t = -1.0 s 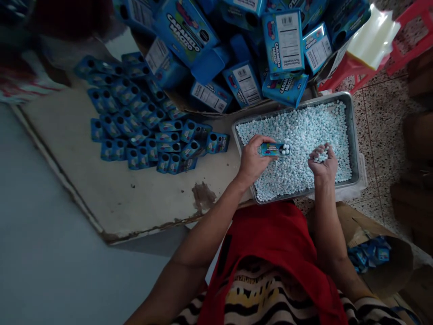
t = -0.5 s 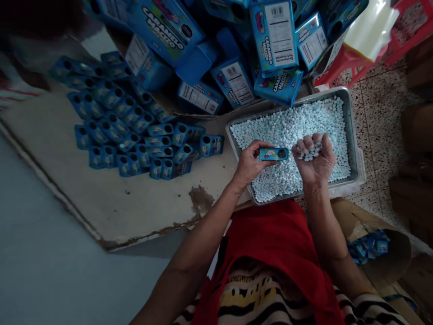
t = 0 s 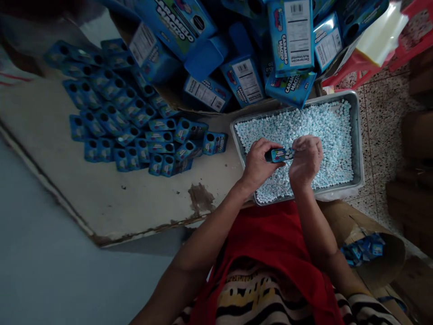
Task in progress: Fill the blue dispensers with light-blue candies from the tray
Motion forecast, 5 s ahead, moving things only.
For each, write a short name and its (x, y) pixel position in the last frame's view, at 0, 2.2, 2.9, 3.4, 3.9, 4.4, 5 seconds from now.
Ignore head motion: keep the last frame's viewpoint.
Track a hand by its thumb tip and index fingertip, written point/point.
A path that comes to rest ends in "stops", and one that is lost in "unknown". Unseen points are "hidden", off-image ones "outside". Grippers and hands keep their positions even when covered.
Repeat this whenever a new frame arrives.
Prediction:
blue candy dispenser: (277, 155) (158, 198) stops
blue candy dispenser: (290, 87) hidden (248, 140) (282, 146) (280, 155) (278, 157) (264, 156)
left hand: (282, 163)/(282, 148) (270, 168)/(264, 137) (250, 139)/(237, 134) (289, 150)/(281, 141) (284, 158)/(287, 148) (282, 163)/(284, 149) (271, 159)/(265, 150)

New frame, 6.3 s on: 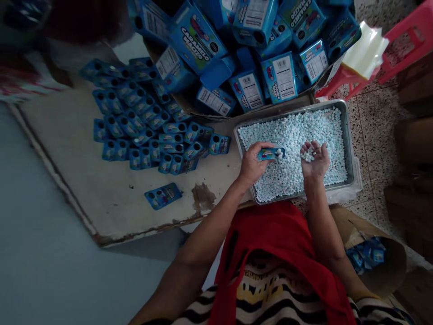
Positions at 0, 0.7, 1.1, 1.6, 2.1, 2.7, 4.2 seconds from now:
blue candy dispenser: (271, 153) (262, 157) (269, 159) (266, 154) (255, 152) (242, 158) (193, 180)
left hand: (274, 159)/(274, 149) (266, 160)/(265, 150) (273, 162)/(275, 151) (269, 157)/(267, 147) (254, 160)/(247, 147) (241, 164)/(234, 153) (184, 170)/(173, 167)
right hand: (326, 140)/(313, 145) (301, 137)/(296, 141) (309, 133)/(296, 154) (308, 147)/(306, 149) (299, 152)/(300, 152) (285, 145)/(292, 136) unknown

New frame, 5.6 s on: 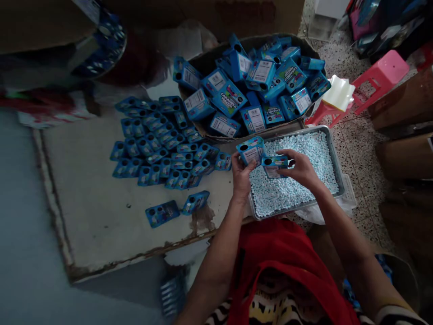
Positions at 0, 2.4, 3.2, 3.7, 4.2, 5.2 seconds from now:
blue candy dispenser: (251, 152) (279, 156) (275, 161) (267, 165) (261, 166) (272, 161)
blue candy dispenser: (275, 165) (278, 168) (275, 173) (267, 176) (262, 176) (274, 172)
left hand: (255, 160)/(243, 153) (286, 172)/(273, 155) (281, 179)/(272, 160) (273, 179)/(265, 162) (269, 180)/(258, 165) (280, 176)/(269, 159)

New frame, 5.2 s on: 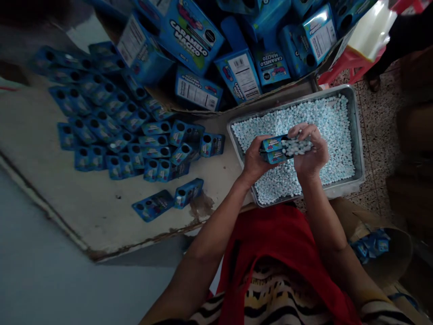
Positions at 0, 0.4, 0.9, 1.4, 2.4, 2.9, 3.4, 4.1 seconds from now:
blue candy dispenser: (274, 144) (271, 149) (271, 142) (262, 149) (264, 146) (261, 150) (264, 154) (257, 138)
blue candy dispenser: (277, 157) (274, 159) (277, 153) (266, 160) (268, 159) (264, 160) (269, 166) (264, 159)
left hand: (284, 163)/(270, 139) (283, 166)/(267, 136) (286, 159)/(267, 137) (273, 165)/(263, 143) (279, 166)/(264, 139) (272, 165)/(261, 142) (277, 180)/(259, 148) (267, 146)/(259, 130)
right hand: (311, 133)/(288, 139) (283, 138)/(272, 151) (296, 154)/(309, 147) (321, 132)/(303, 140) (306, 149)/(295, 148) (283, 150)/(289, 141) (308, 138)/(305, 144) (317, 113)/(309, 121)

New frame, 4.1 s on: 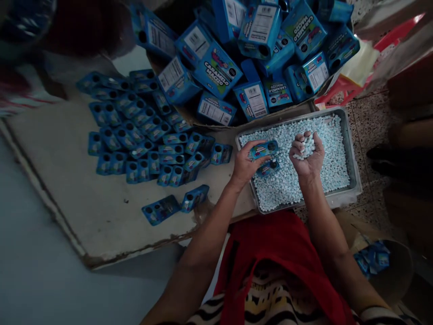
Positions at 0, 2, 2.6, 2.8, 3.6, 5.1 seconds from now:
blue candy dispenser: (263, 150) (212, 173) stops
blue candy dispenser: (268, 168) (268, 168) (269, 166) (274, 167) (273, 167) (218, 196)
blue candy dispenser: (218, 70) (218, 70) (218, 70) (218, 70) (218, 70) (208, 53)
left hand: (272, 156)/(265, 143) (227, 179)/(205, 176) (275, 171)/(268, 161) (277, 171)/(272, 161) (277, 171)/(272, 162) (234, 81)/(217, 58)
right hand: (314, 130)/(307, 137) (307, 156)/(310, 161) (326, 141)/(319, 155) (312, 139)/(306, 155) (307, 152)/(310, 156) (253, 110)/(257, 89)

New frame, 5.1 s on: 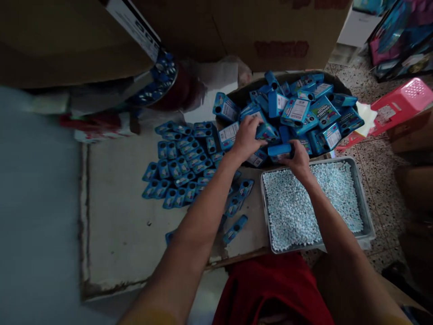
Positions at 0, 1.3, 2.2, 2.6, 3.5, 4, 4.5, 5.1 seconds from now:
blue candy dispenser: (257, 122) (294, 222) (289, 189) (298, 192) (298, 201) (294, 194) (285, 193) (289, 193)
blue candy dispenser: (280, 151) (299, 237) (294, 196) (304, 203) (301, 212) (298, 206) (290, 201) (293, 202)
left hand: (271, 138)/(263, 125) (301, 246)/(287, 215) (293, 197)/(287, 187) (310, 213)/(296, 191) (306, 218)/(298, 197) (301, 213)/(293, 191) (294, 206)/(282, 191) (291, 204)/(292, 189)
right hand: (281, 157)/(285, 143) (291, 225)/(295, 235) (310, 180)/(302, 182) (321, 188)/(314, 190) (334, 195)/(321, 196) (336, 201)/(319, 202) (313, 184)/(319, 179) (318, 186)/(314, 189)

